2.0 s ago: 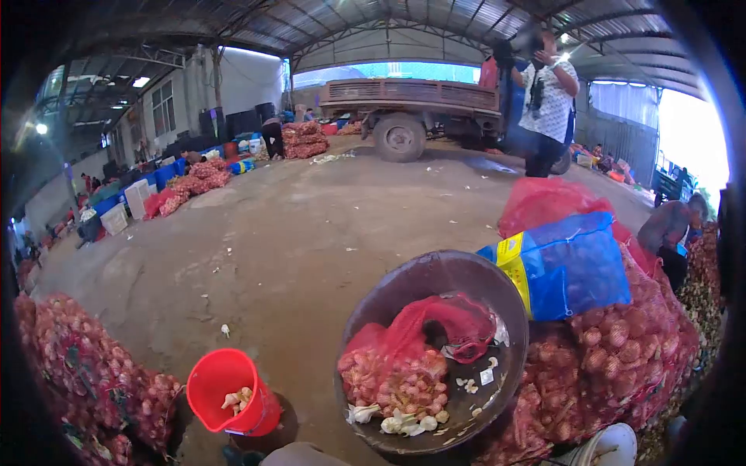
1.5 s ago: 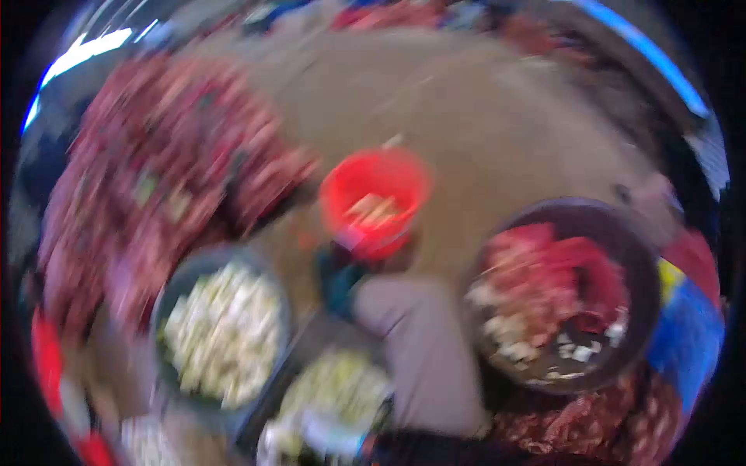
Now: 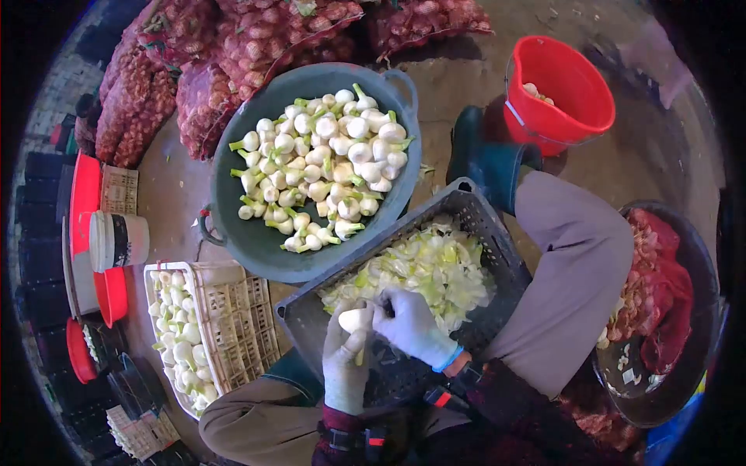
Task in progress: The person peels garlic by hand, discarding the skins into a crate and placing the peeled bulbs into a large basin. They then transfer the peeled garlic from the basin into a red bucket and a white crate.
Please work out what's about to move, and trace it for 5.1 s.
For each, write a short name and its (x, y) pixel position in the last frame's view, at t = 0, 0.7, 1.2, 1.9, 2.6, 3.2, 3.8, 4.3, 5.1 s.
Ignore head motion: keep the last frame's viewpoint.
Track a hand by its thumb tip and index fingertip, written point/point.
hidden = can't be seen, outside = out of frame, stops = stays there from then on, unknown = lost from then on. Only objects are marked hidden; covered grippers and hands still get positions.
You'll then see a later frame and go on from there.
white garlic bulb: (354, 319) (150, 375) hidden hidden hidden hidden hidden hidden hidden
white garlic bulb: hidden hidden hidden hidden (340, 351) (357, 350) (352, 356) (356, 355) (359, 340)
left hand: (358, 327)/(349, 303) (156, 392)/(147, 374) (184, 239)/(189, 222) (348, 182)/(346, 169) (308, 315)/(350, 339) (347, 325)/(371, 337) (329, 342)/(350, 333) (336, 338)/(349, 335) (367, 344)/(365, 324)
right hand: (373, 308)/(380, 306) (416, 288)/(415, 284) (389, 293)/(389, 283) (403, 262)/(408, 254) (373, 367)/(357, 336) (386, 374)/(379, 343) (390, 353)/(387, 330) (378, 349)/(378, 331) (373, 330)/(382, 327)

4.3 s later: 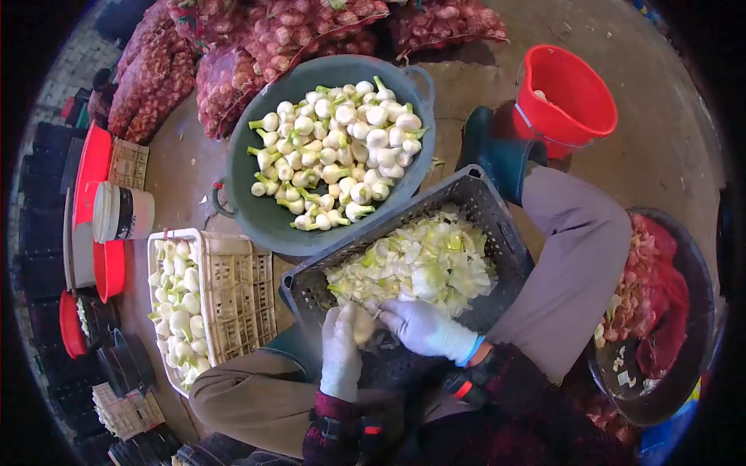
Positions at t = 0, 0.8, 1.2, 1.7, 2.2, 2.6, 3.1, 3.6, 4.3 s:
white garlic bulb: (361, 325) (368, 307) (345, 308) (357, 305) (375, 281) (361, 290) (371, 285) hidden hidden
left hand: (343, 305)/(356, 306) (376, 308)/(373, 293) (332, 310)/(343, 289) (348, 315)/(346, 288) (370, 302)/(367, 288) (358, 312)/(355, 288) (364, 306)/(375, 290) (192, 286)/(189, 274) (354, 127)/(339, 105)
right hand: (384, 319)/(384, 304) (382, 296)/(390, 297) (412, 267)/(419, 263) (378, 308)/(382, 298) (394, 280)/(404, 275) (386, 303)/(400, 287) (420, 256)/(428, 254) (411, 273)/(421, 275) (408, 273)/(409, 271)

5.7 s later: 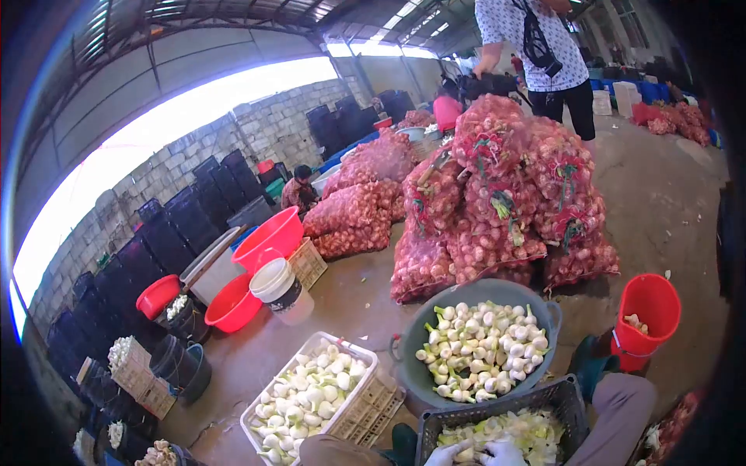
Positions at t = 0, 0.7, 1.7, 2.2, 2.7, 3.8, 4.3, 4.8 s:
white garlic bulb: (465, 454) (489, 430) (482, 427) (486, 427) hidden hidden hidden hidden
white garlic bulb: hidden hidden hidden hidden hidden (491, 388) (477, 440) (483, 439)
left hand: (466, 445)/(474, 442) (479, 442)/(482, 434) (478, 438)/(481, 428) (486, 440)/(489, 439) (356, 384)/(353, 379) (480, 372)/(494, 389) (472, 423)/(480, 439) (484, 431)/(486, 433)
right hand: (480, 456)/(483, 451) (498, 428)/(503, 431) (505, 429)/(517, 421) (512, 424)/(512, 419) (508, 428)/(507, 432) (516, 413)/(517, 400) (488, 447)/(488, 432) (493, 441)/(493, 443)

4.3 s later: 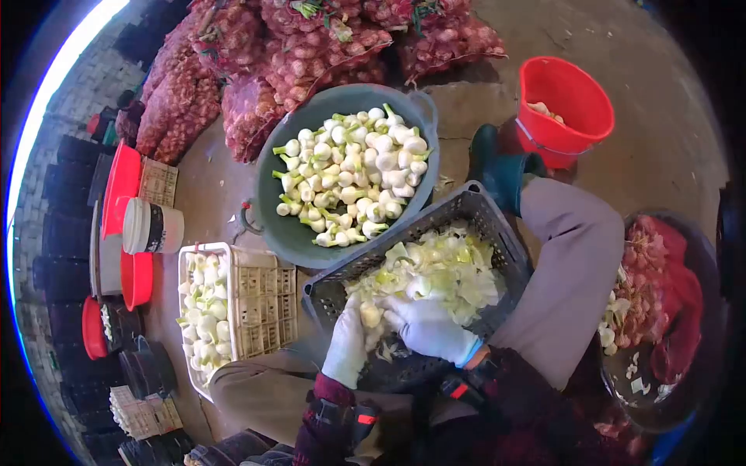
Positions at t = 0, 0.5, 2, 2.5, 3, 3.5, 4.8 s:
white garlic bulb: (371, 315) (380, 308) (382, 293) (379, 294) (352, 307) (367, 299) (271, 296)
left hand: (353, 292)/(376, 309) (372, 302)/(379, 300) (385, 301)/(375, 294) (373, 307)/(380, 298) (353, 323)/(363, 309) (362, 316)/(379, 309) (272, 311)/(280, 299)
right hand: (388, 321)/(381, 297) (396, 305)/(398, 304) (397, 292)/(402, 290) (395, 292)/(403, 287) (399, 287)/(404, 290) (406, 281)/(412, 275) (429, 273)/(430, 272)

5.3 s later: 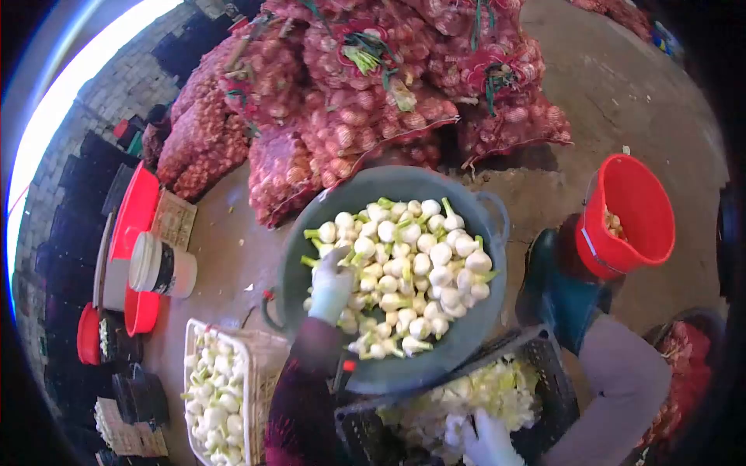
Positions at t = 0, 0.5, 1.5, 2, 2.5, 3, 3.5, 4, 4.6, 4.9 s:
white garlic bulb: hidden (382, 300) outside outside outside (433, 447) (410, 464) (223, 387) hidden hidden
left hand: (351, 266)/(342, 244) (390, 303)/(388, 295) outside/(410, 465) outside/(428, 451) outside/(383, 459) (419, 461)/(414, 443) outside/(415, 459) (251, 389)/(237, 377) (399, 308)/(400, 299) (410, 374)/(413, 362)
right hand: (461, 426)/(467, 422) (451, 433)/(456, 417) outside/(462, 456) (437, 463)/(434, 455) outside (447, 449)/(456, 442) (486, 418)/(493, 414) (464, 433)/(464, 429) (460, 415)/(458, 410) (460, 417)/(456, 407)

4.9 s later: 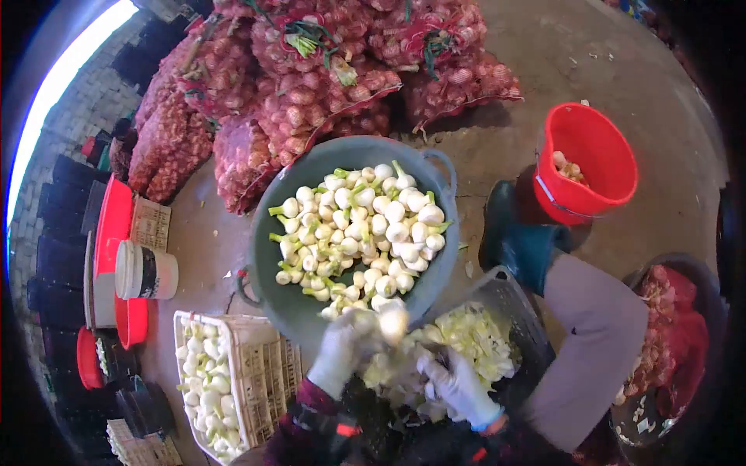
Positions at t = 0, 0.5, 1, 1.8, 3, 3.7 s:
white garlic bulb: (392, 320) (403, 424) (384, 419) (406, 418) (403, 391) (254, 389)
left hand: (370, 322)/(372, 312) (383, 426)/(388, 401) (352, 413)/(382, 407) (404, 429)/(394, 405) (391, 408)/(397, 387) (254, 406)/(254, 389)
right hand: (425, 363)/(423, 355) (419, 418)/(401, 404) (404, 423)/(397, 403) (416, 411)/(419, 399) (424, 394)/(427, 391) (431, 384)/(448, 383)

